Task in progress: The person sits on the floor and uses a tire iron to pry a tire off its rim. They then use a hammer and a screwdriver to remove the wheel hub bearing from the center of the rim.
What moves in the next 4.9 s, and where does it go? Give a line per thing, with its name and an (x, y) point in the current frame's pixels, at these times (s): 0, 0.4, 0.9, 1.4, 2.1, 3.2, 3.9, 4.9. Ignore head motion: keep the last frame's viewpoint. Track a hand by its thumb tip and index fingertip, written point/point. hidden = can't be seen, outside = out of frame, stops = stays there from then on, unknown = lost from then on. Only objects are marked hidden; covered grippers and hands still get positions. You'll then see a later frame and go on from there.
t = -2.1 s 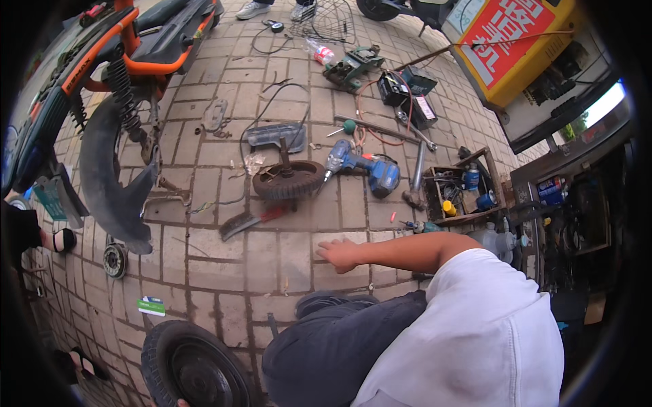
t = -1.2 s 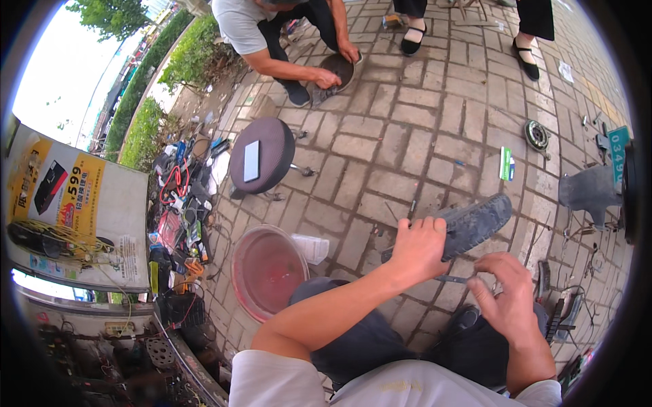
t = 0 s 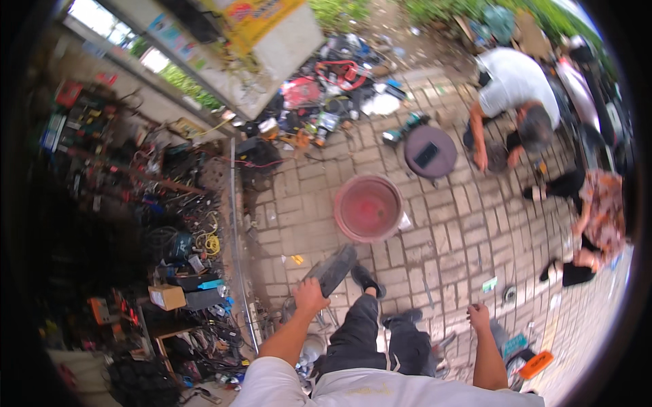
scooter wheel with black tire: (328, 275) (283, 308) (283, 326) (288, 284) (299, 237) (294, 264) (416, 298) (466, 294)
small brush with reddish handle: hidden hidden hidden hidden hidden (192, 225) (300, 343) (439, 289)
left hand: (326, 300)/(314, 282) (293, 324)/(271, 322) (287, 333)/(276, 346) (298, 288)/(299, 309) (293, 229)/(310, 257) (292, 246)/(309, 259) (413, 293)/(428, 279) (464, 292)/(477, 281)
right hand: (470, 307)/(468, 309) (453, 249)/(454, 251) (358, 179)/(364, 179) (217, 189)/(221, 186) (206, 179)/(208, 176) (193, 224)/(196, 226) (312, 342)/(315, 340) (440, 286)/(443, 286)

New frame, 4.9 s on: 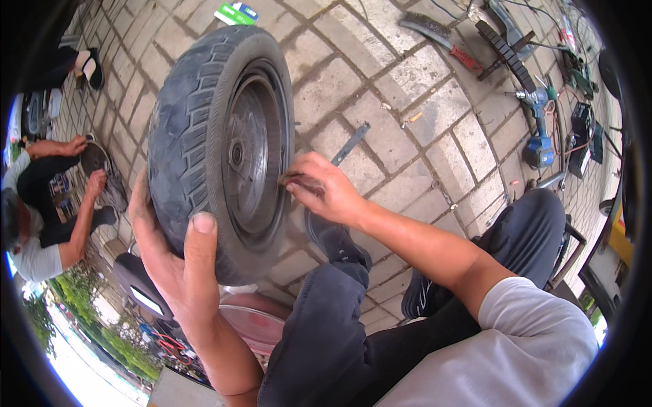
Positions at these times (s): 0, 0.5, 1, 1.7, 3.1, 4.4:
scooter wheel with black tire: (222, 153) (223, 172) (231, 167) (227, 160) (242, 183) (217, 189)
small brush with reddish handle: (303, 183) (280, 173) (283, 151) (277, 161) (300, 176) (348, 285)
left hand: (198, 212)/(147, 171) (232, 241)/(163, 197) (236, 234)/(169, 190) (225, 221)/(160, 175) (270, 264)/(198, 222) (191, 235)/(165, 201)
right hand: (292, 187)/(288, 176) (287, 171)/(277, 164) (280, 159)/(281, 148) (273, 169)/(269, 150) (308, 170)/(296, 162) (360, 310)/(354, 302)

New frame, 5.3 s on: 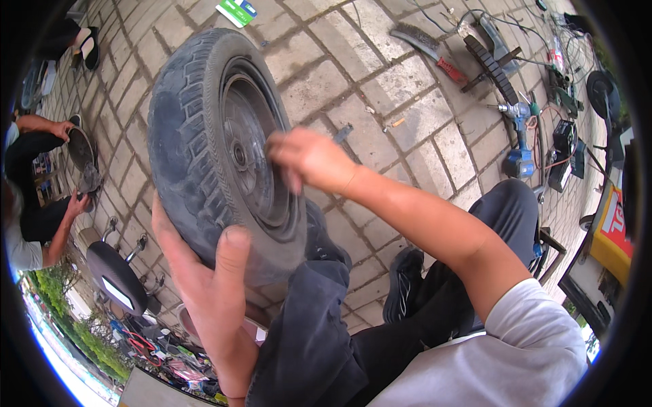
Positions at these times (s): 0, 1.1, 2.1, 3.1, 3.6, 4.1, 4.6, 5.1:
scooter wheel with black tire: (226, 153) (228, 124) (238, 162) (233, 150) (224, 141) (232, 138) (250, 166) (249, 150)
small brush with reddish handle: (289, 175) (277, 123) (298, 171) (278, 157) (282, 110) (280, 162) (286, 199) (283, 177)
left hand: (239, 227)/(165, 184) (216, 222)/(160, 162) (233, 245)/(183, 188) (212, 245)/(171, 185) (201, 229)/(161, 172) (255, 248)/(191, 193) (262, 261)/(180, 189) (233, 246)/(175, 176)
right hand: (296, 145)/(284, 136) (279, 124)/(273, 113) (296, 160)/(298, 151) (275, 149)/(274, 134) (284, 111)/(279, 102) (277, 132)/(273, 125) (287, 188)/(278, 176) (283, 147)/(279, 139)

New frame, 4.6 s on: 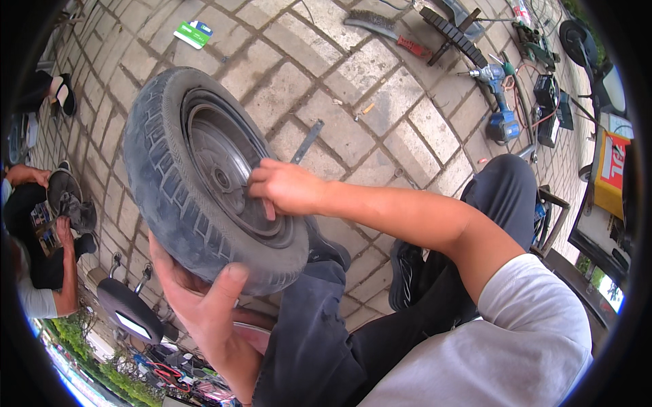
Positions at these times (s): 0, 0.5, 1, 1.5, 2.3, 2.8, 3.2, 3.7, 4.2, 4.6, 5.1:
scooter wheel with black tire: (214, 180) (211, 165) (196, 155) (188, 146) (208, 180) (212, 177) (215, 175) (214, 179) (214, 175) (205, 183) (199, 191)
small brush with reddish handle: (268, 206) (261, 185) (251, 172) (226, 125) (276, 127) (238, 146) (232, 153) (235, 143) (239, 145) (283, 209) (275, 209)
left hand: (236, 266)/(160, 213) (205, 255)/(154, 202) (197, 246)/(144, 207) (201, 236)/(149, 198) (196, 254)/(147, 209) unknown
right hand: (267, 195)/(256, 185) (256, 156)/(251, 150) (240, 145)/(230, 138) (229, 120)/(223, 114) (264, 145)/(273, 143) (249, 158)/(249, 151) (248, 163)/(244, 155) (242, 166)/(247, 158) (248, 164)/(257, 155) (294, 199)/(288, 195) (293, 197)/(293, 187)

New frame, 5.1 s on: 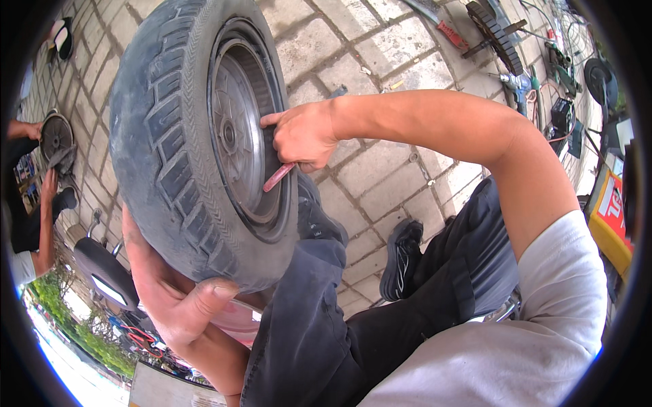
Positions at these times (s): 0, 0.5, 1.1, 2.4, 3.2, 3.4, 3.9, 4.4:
scooter wheel with black tire: (206, 142) (203, 141) (203, 140) (206, 142) (213, 134) (214, 132) (222, 126) (230, 113)
small brush with reddish handle: (280, 175) (280, 180) (277, 180) (258, 104) (268, 105) (305, 88) (279, 118) (274, 116)
left hand: (225, 289)/(146, 183) (221, 284)/(139, 182) (223, 282)/(138, 179) (222, 281)/(139, 176) (226, 277)/(141, 168) (221, 270)/(139, 166) (208, 264)/(137, 163) (213, 248)/(143, 145)
right hand: (304, 165)/(304, 154) (304, 167)/(304, 157) (302, 168)/(302, 156) (257, 125)/(270, 118) (271, 131)/(280, 126) (306, 114)/(310, 112) (278, 110)/(282, 113) (282, 111)/(278, 98)

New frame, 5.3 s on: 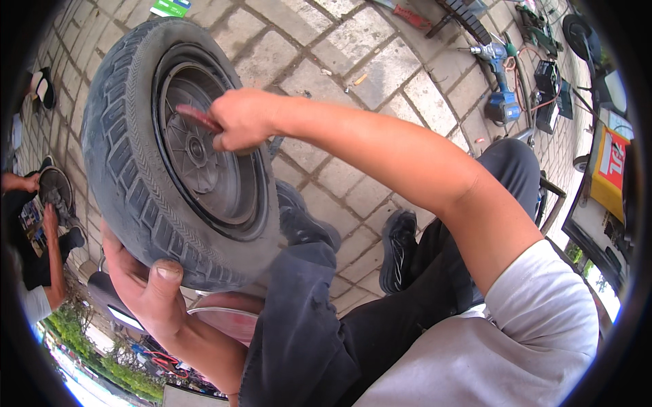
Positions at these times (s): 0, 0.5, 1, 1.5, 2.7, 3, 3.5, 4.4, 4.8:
scooter wheel with black tire: (182, 153) (182, 154) (182, 157) hidden (177, 160) (178, 159) (184, 153) (176, 131) (177, 137)
small brush with reddish handle: (208, 121) (240, 117) (260, 183) (254, 191) (253, 127) (253, 106) (235, 131) (222, 90) (237, 57)
right hand: (224, 149)/(231, 138) (250, 142)/(256, 135) (269, 174)/(269, 168) (268, 178)/(271, 169) (249, 142)/(257, 142) (253, 139)/(248, 128) (242, 143)/(238, 131) (237, 117)/(224, 104) (241, 76)/(234, 65)

